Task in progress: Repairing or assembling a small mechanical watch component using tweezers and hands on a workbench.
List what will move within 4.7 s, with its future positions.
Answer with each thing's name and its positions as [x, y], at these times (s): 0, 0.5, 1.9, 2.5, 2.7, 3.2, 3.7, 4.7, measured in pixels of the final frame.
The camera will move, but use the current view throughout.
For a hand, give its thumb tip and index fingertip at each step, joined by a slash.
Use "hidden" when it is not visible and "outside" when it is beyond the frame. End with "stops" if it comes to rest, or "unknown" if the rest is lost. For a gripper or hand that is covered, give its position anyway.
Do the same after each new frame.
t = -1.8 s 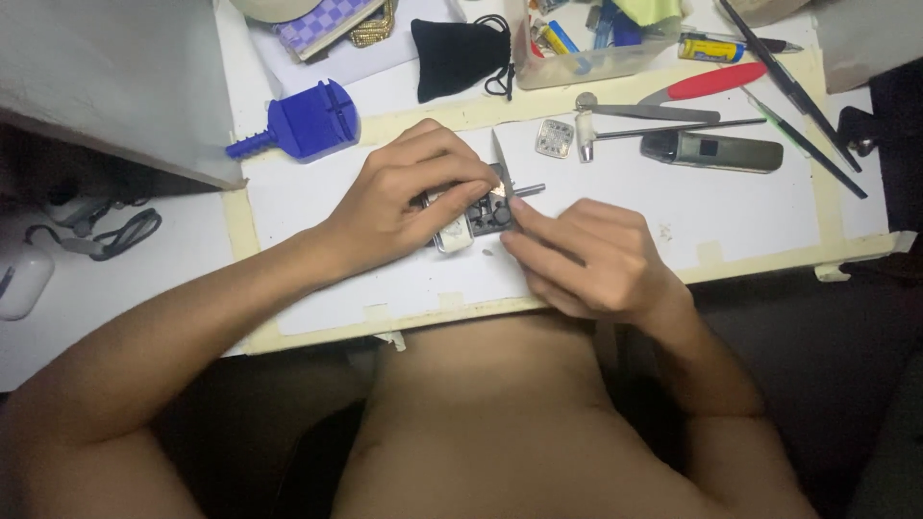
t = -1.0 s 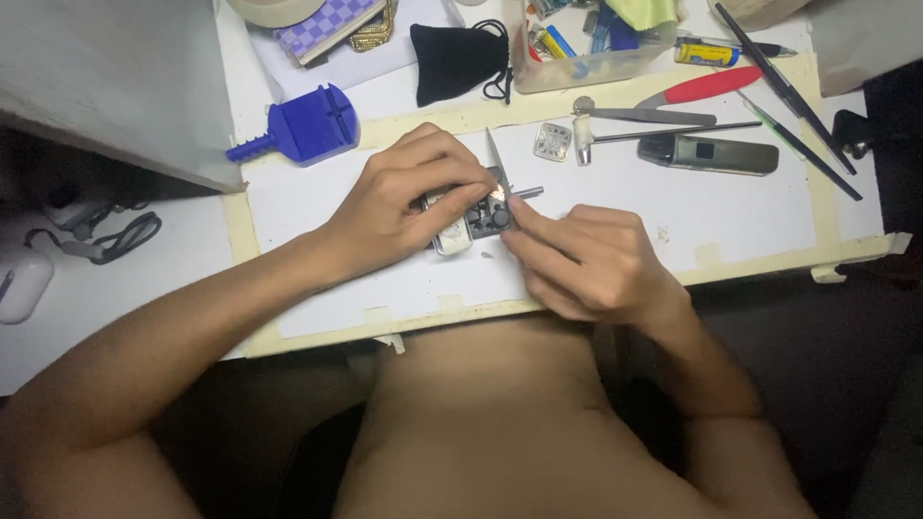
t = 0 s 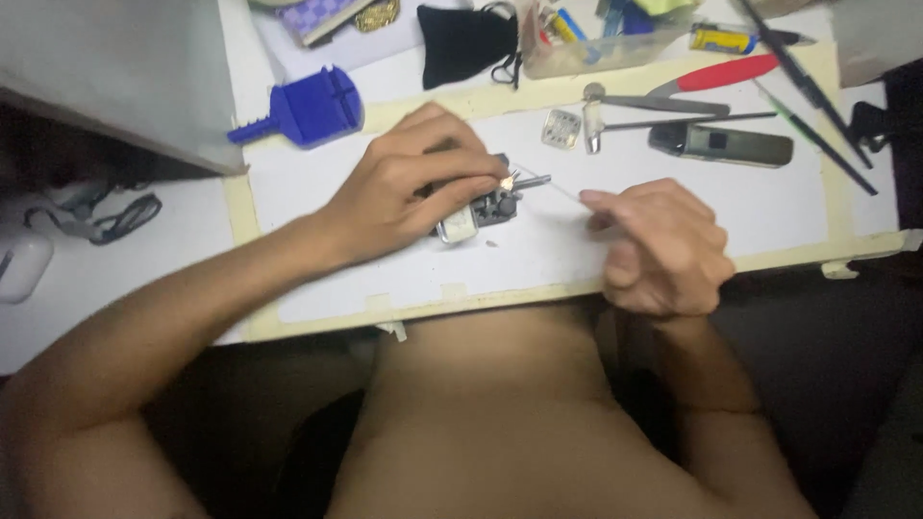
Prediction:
black vise holding a silver watch: [477, 211] [477, 214] [508, 204] [506, 203] [506, 203] [511, 198] [496, 214] [518, 215]
slim pointed metal file: [560, 189] [581, 201] [580, 191] [524, 177] [523, 175] [527, 168] [517, 183] [537, 191]
left hand: [493, 184]/[507, 172] [539, 185]/[525, 169] [522, 152]/[518, 153] [517, 150]/[509, 151] [519, 152]/[510, 150] [520, 146]/[523, 130] [516, 154]/[513, 119] [508, 244]/[528, 149]
right hand: [610, 241]/[605, 207] [630, 229]/[625, 200] [636, 233]/[629, 205] [554, 237]/[536, 218] [552, 231]/[538, 209] [542, 210]/[539, 195] [528, 239]/[523, 222] [543, 226]/[546, 205]

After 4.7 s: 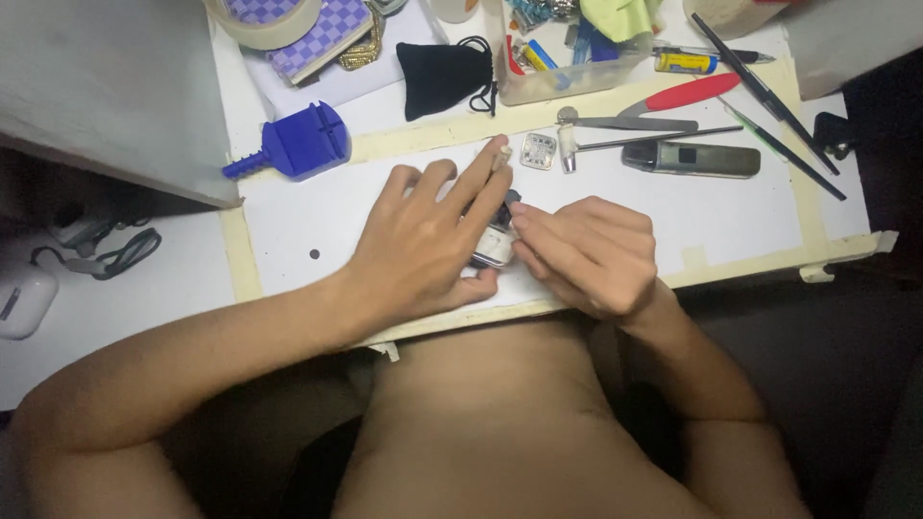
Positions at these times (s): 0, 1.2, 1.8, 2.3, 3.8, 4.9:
black vise holding a silver watch: [498, 234] [478, 211] stops
slim pointed metal file: [509, 211] [509, 191] [504, 191] [497, 176] [501, 183] [504, 198]
left hand: [490, 261]/[502, 172] [463, 250]/[529, 144] [468, 248]/[538, 135] [475, 256]/[538, 145] [483, 256]/[519, 142] [488, 256]/[522, 151]
right hand: [517, 242]/[518, 223] [519, 224]/[511, 217] [515, 227]/[509, 217] [516, 228]/[507, 216] [508, 238]/[501, 220] [505, 263]/[501, 239]

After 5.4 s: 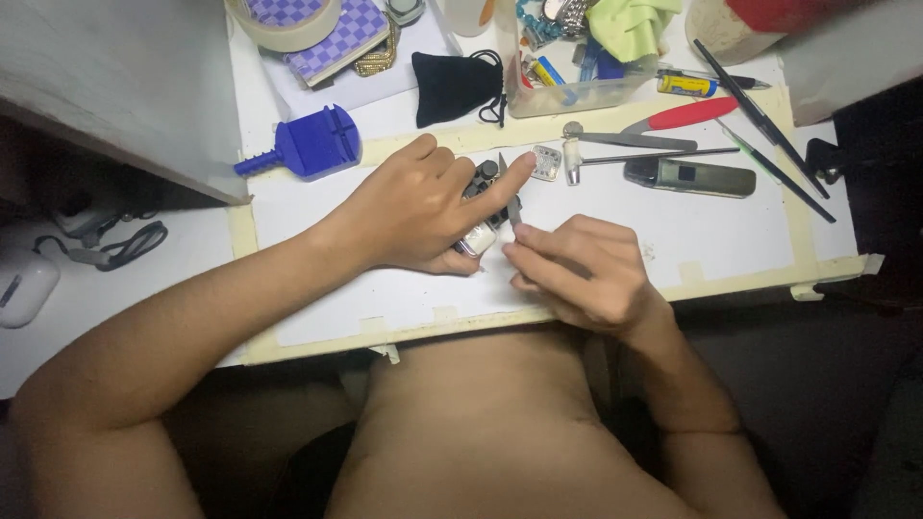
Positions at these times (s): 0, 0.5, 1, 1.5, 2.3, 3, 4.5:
slim pointed metal file: [515, 212] [512, 206] [505, 166] [505, 165] [506, 180] [514, 203] [520, 211]
right hand: [515, 276]/[512, 249] [516, 266]/[508, 241] [510, 252]/[506, 228] [508, 264]/[502, 235] [521, 244]/[516, 224] [533, 259]/[523, 239] [541, 265]/[532, 241]

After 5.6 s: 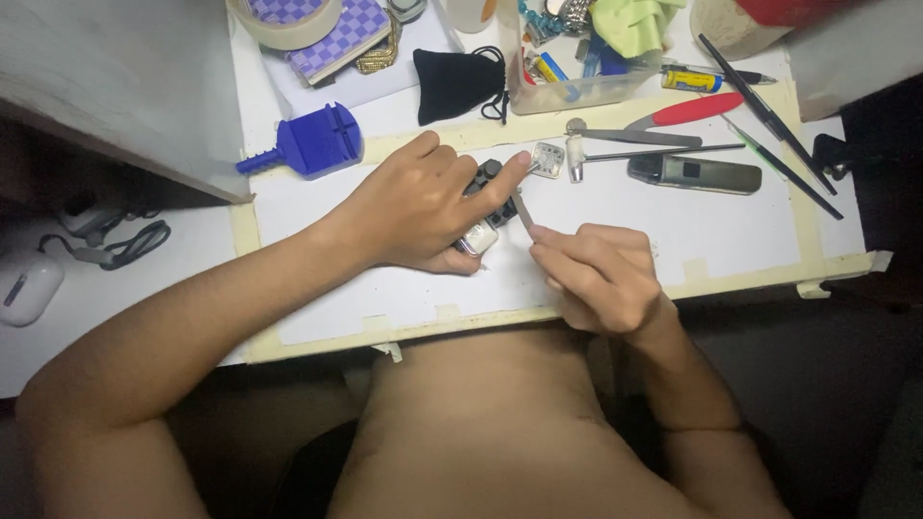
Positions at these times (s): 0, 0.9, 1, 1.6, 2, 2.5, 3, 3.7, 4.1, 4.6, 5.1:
slim pointed metal file: [524, 212] [527, 196] [527, 195] [538, 197] [537, 200] [534, 193] [540, 192] [501, 162] [516, 190] [500, 159] [499, 157]
right hand: [553, 275]/[539, 247] [549, 230]/[541, 215] [550, 235]/[545, 216] [598, 240]/[585, 220] [598, 244]/[586, 226] [584, 240]/[573, 228] [584, 241]/[577, 228] [533, 227]/[519, 212] [546, 241]/[535, 228] [528, 223]/[516, 212] [529, 224]/[518, 208]

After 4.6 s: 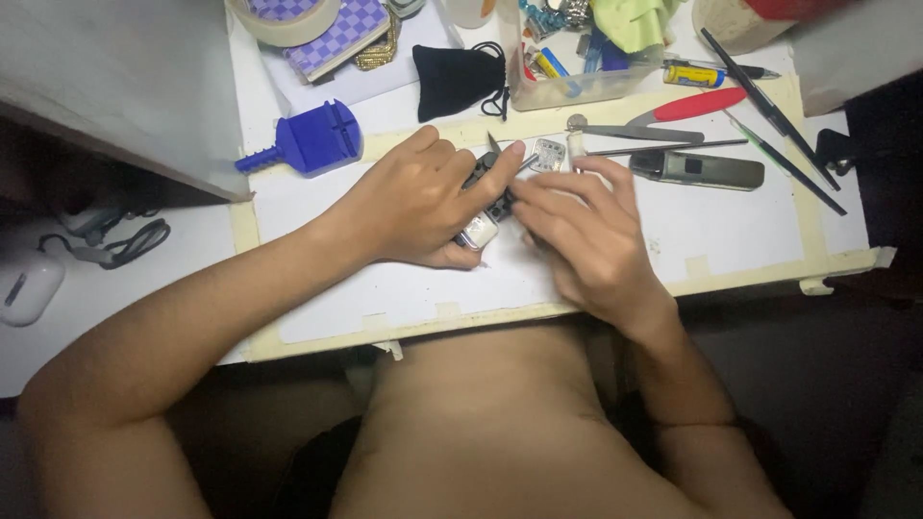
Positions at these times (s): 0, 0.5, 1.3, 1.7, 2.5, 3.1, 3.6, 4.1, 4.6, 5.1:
black vise holding a silver watch: [490, 211] [490, 210] [494, 231] [490, 212] [490, 210] [490, 210] [491, 209] [488, 210] stops
slim pointed metal file: [500, 156] [500, 154] [513, 183] [510, 170] [507, 167] [503, 158] [510, 174] [501, 149] stops
left hand: [488, 251]/[517, 153] [485, 258]/[517, 154] [491, 271]/[529, 177] [494, 265]/[519, 156] [484, 266]/[517, 153] [489, 265]/[515, 153] [496, 265]/[500, 159] [489, 258]/[515, 153] [496, 257]/[530, 159] [494, 267]/[544, 181]
right hand: [529, 221]/[516, 209] [530, 222]/[519, 206] [526, 259]/[526, 231] [539, 239]/[526, 222] [549, 235]/[526, 214] [541, 222]/[522, 206] [536, 236]/[525, 218] [523, 226]/[517, 199] [522, 224]/[517, 201] [523, 222]/[523, 213]

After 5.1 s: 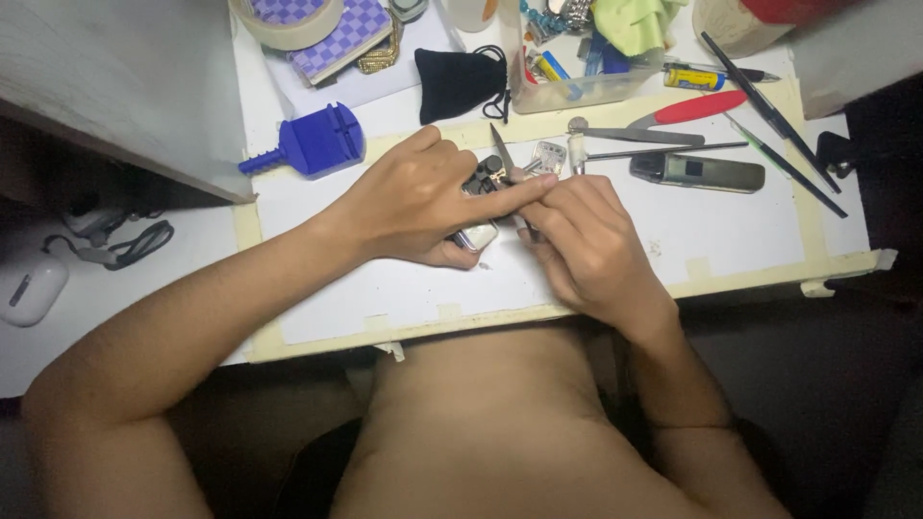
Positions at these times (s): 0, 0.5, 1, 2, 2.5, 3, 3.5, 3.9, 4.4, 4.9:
slim pointed metal file: [503, 153] [501, 155] [502, 160] [529, 191] [544, 204] [538, 203] [527, 188] [522, 175] [511, 183] [507, 178]
left hand: [495, 269]/[544, 184] [502, 258]/[532, 164] [496, 265]/[548, 196] [500, 257]/[516, 149] [475, 247]/[516, 151] [471, 253]/[518, 150] [472, 257]/[515, 151] [472, 247]/[517, 147] stops
right hand: [523, 224]/[523, 215] [526, 230]/[519, 209] [530, 228]/[526, 219] [568, 244]/[556, 211] [617, 250]/[597, 222] [601, 236]/[579, 232] [572, 226]/[557, 212] [594, 189]/[559, 173] [574, 196]/[546, 196] [546, 208]/[546, 202]

